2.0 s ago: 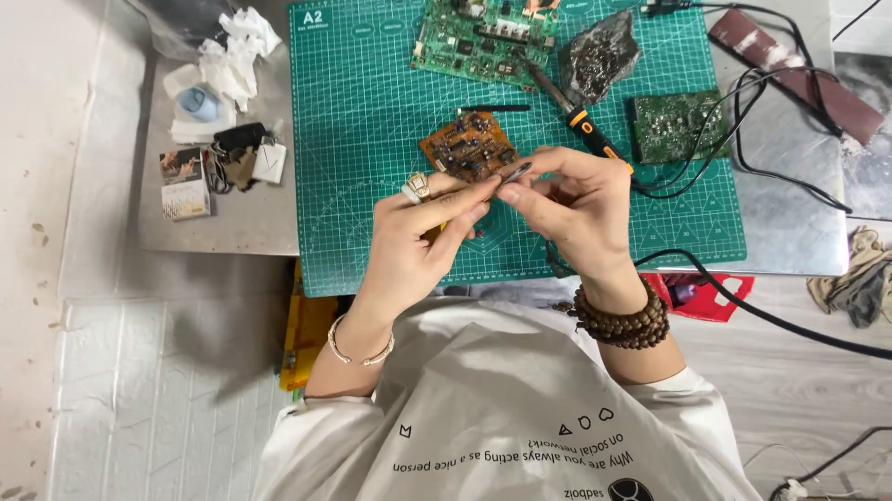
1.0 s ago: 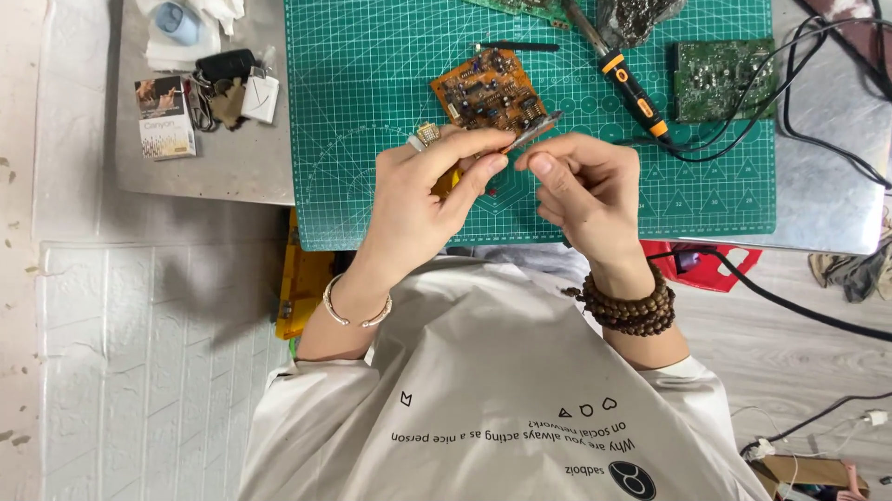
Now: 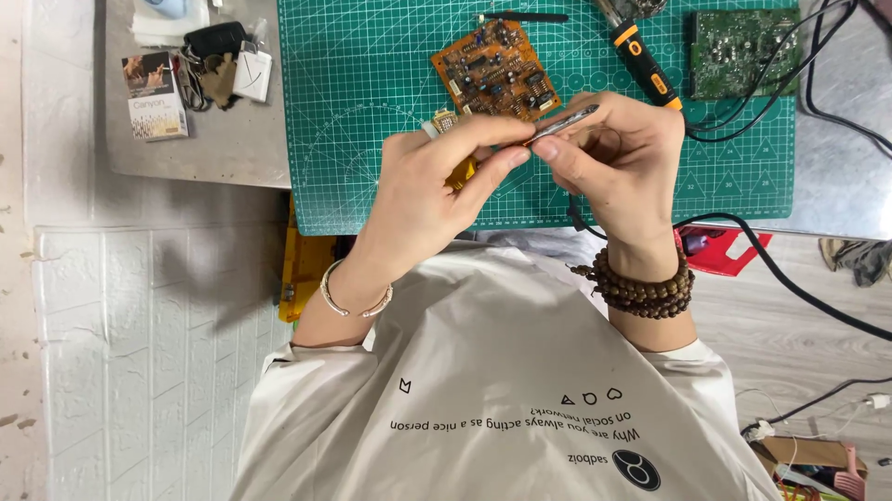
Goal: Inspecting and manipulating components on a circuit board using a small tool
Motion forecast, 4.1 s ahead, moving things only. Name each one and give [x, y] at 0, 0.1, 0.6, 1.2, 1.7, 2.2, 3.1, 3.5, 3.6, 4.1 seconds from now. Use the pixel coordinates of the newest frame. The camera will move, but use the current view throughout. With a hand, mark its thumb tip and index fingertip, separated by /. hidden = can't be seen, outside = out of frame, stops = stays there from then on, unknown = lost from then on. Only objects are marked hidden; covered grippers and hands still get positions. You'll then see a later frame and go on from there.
red and yellow screwdriver: [477, 161] [475, 165] [469, 163] [468, 168] [471, 168] [467, 158] [455, 152] [458, 147] [455, 148] [445, 162]
thin copper wire: [530, 142] [527, 144] [527, 142] [523, 148] [522, 154] [520, 142] [516, 139] [512, 140] [510, 141] [514, 148]
left hand: [525, 155]/[527, 130] [525, 158]/[524, 124] [511, 151]/[525, 130] [515, 155]/[517, 143] [523, 160]/[525, 135] [511, 136]/[516, 125] [501, 135]/[509, 121] [494, 131]/[504, 112] [496, 129]/[503, 111] [499, 147]/[501, 129]
right hand: [537, 141]/[543, 136] [537, 144]/[542, 137] [547, 144]/[533, 147] [548, 152]/[532, 157] [545, 165]/[534, 165] [536, 162]/[527, 158] [538, 153]/[517, 150] [533, 160]/[519, 153] [532, 161]/[520, 153] [537, 173]/[518, 168]

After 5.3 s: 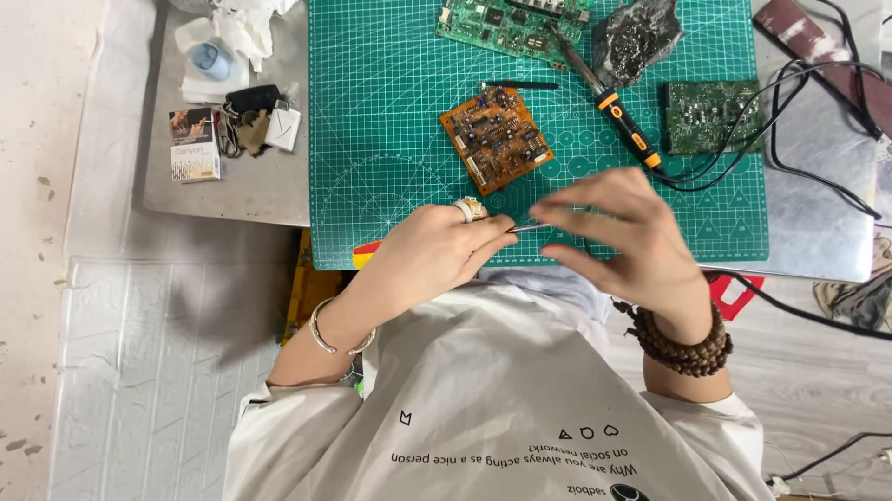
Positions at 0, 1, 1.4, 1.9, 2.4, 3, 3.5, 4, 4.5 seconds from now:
red and yellow screwdriver: [454, 241] [460, 249] [461, 247] [460, 246] [458, 239] [466, 227] stops
thin copper wire: hidden [525, 243] [526, 243] [526, 242] [519, 233] [523, 215] [522, 221] [539, 220] [530, 220]
left hand: [505, 237]/[519, 226] [520, 252]/[494, 253] [522, 258]/[486, 256] [522, 254]/[493, 247] [507, 235]/[503, 225] [512, 220]/[508, 216] [500, 224]/[509, 222] [509, 230]/[530, 221] [505, 222]/[527, 218]
right hand: [543, 245]/[536, 219] [530, 242]/[534, 240] [531, 239]/[537, 240] [532, 239]/[538, 236] [527, 237]/[521, 233] [524, 224]/[526, 217] [526, 227]/[528, 218] [532, 229]/[533, 215] [534, 227]/[534, 214]

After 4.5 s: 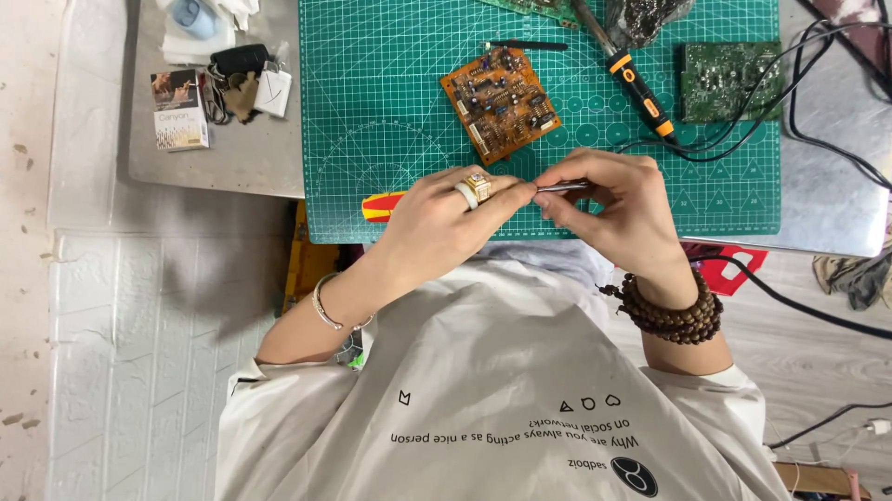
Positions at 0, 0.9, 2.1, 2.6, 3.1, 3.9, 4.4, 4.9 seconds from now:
red and yellow screwdriver: [477, 196] [474, 199] [505, 127] [470, 162] [470, 165] [485, 184] [486, 180] [475, 171]
thin copper wire: [537, 191] [528, 181] hidden hidden [516, 156] [532, 166] [530, 163] [527, 155]
left hand: [511, 193]/[534, 189] [513, 189]/[529, 176] [543, 130]/[564, 116] [516, 154]/[526, 143] [505, 156]/[515, 141] [516, 177]/[530, 167] [518, 174]/[535, 163] [512, 160]/[522, 147]
right hand: [540, 199]/[541, 185] [538, 184]/[528, 188] [350, 210]/[349, 202] [568, 142]/[565, 100] [538, 166]/[518, 167] [529, 174]/[526, 167] [527, 169]/[525, 167] [545, 169]/[534, 169]

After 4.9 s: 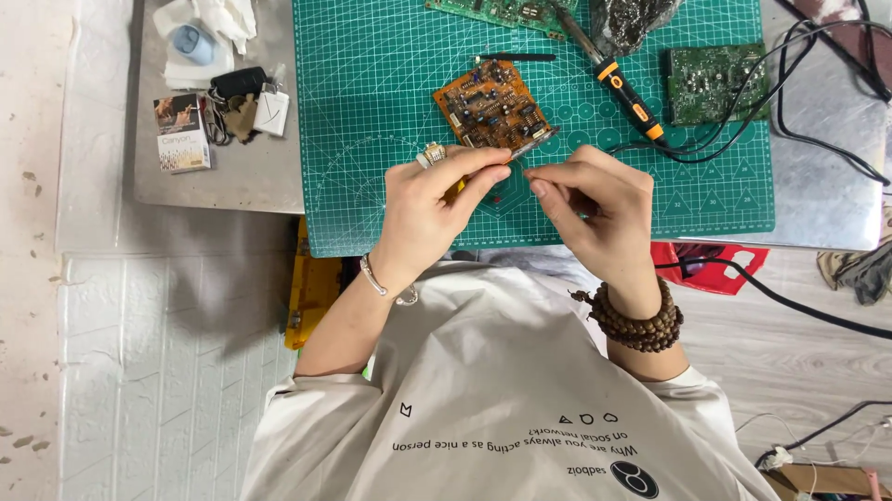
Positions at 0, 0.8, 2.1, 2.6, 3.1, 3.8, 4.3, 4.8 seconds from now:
red and yellow screwdriver: [467, 181] [466, 220] [452, 221] [438, 227] [422, 213] [425, 226] [426, 216] [430, 231]
thin copper wire: [517, 163] [519, 210] [520, 209] [508, 205] [494, 203] [497, 199] [490, 203] [500, 209]
left hand: [503, 169]/[512, 155] [501, 220]/[519, 223] [481, 217]/[510, 213] [472, 222]/[493, 221] [462, 207]/[482, 198] [465, 218]/[485, 213] [462, 209]/[486, 200] [470, 227]/[494, 223]
right hand: [535, 175]/[525, 176] [523, 200]/[507, 207] [514, 208]/[498, 210] [520, 194]/[507, 194] [516, 212]/[498, 210] [512, 189]/[503, 193] [504, 210]/[494, 216] [513, 198]/[497, 202]

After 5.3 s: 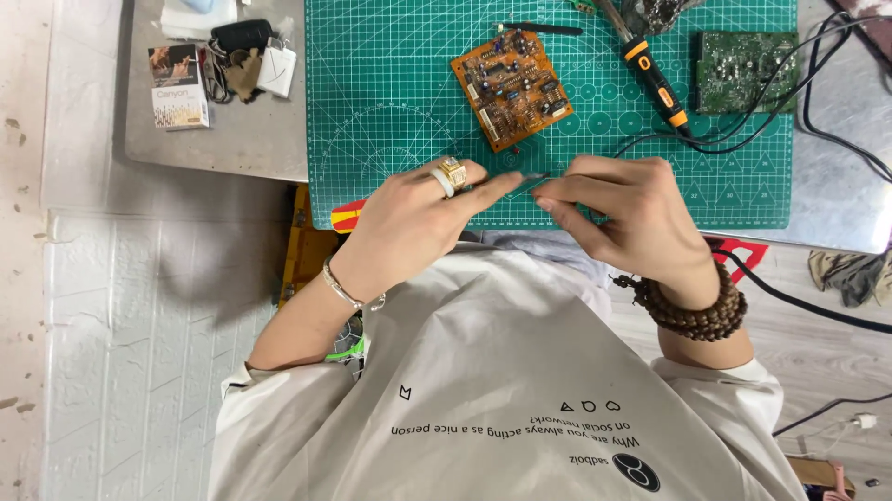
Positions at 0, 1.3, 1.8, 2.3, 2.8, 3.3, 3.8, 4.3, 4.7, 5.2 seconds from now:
red and yellow screwdriver: [439, 196] [442, 211] [447, 214] [437, 205] [441, 209] [438, 215] [451, 199] [457, 171] [482, 185] [485, 188]
thin copper wire: [530, 188] hidden [534, 194] [533, 198] [532, 201] [524, 207] [534, 193] [509, 194] [539, 135] [541, 159]
left hand: [478, 197]/[513, 188] [476, 208]/[521, 190] [478, 211]/[528, 200] [471, 203]/[518, 188] [484, 208]/[525, 191] [491, 206]/[524, 192] [497, 195]/[528, 192] [496, 166]/[520, 153] [521, 149]/[534, 131] [520, 168]/[535, 149]
right hand: [547, 202]/[535, 204] [529, 202]/[519, 209] [542, 179]/[525, 187] [543, 202]/[534, 181] [534, 205]/[538, 201] [523, 208]/[528, 200] [520, 200]/[529, 189] [524, 213]/[509, 212] [556, 150]/[545, 125] [556, 163]/[541, 172]

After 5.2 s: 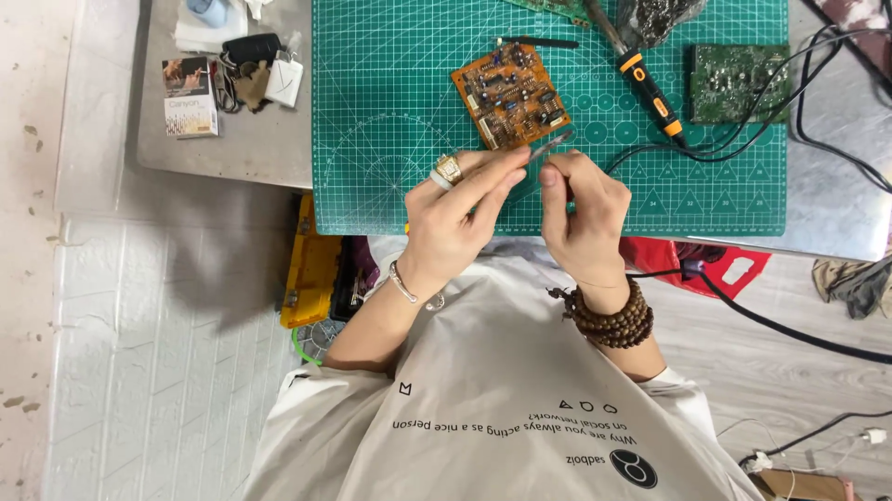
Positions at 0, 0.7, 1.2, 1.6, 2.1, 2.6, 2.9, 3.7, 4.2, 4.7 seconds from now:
red and yellow screwdriver: [482, 189] [455, 163] [441, 185] [413, 254] [370, 197] [409, 193] [446, 193] [452, 189] [450, 188] [463, 169]
thin copper wire: [537, 161] [515, 163] [521, 174] [550, 189] [529, 191] hidden hidden [518, 177] [517, 176] [516, 164]
left hand: [516, 170]/[530, 151] [487, 148]/[507, 137] [489, 172]/[498, 174] [473, 275]/[475, 281] [428, 201]/[428, 188] [457, 179]/[467, 171] [494, 178]/[508, 174] [505, 173]/[512, 178] [505, 176]/[504, 185] [505, 170]/[509, 159]
right hand: [551, 166]/[538, 175] [527, 179]/[517, 189] [543, 182]/[531, 186] [565, 180]/[554, 201] [543, 186]/[533, 205] [568, 183]/[557, 121] [510, 194]/[499, 180] [531, 173]/[523, 166] [517, 182]/[521, 170] [522, 165]/[526, 160]

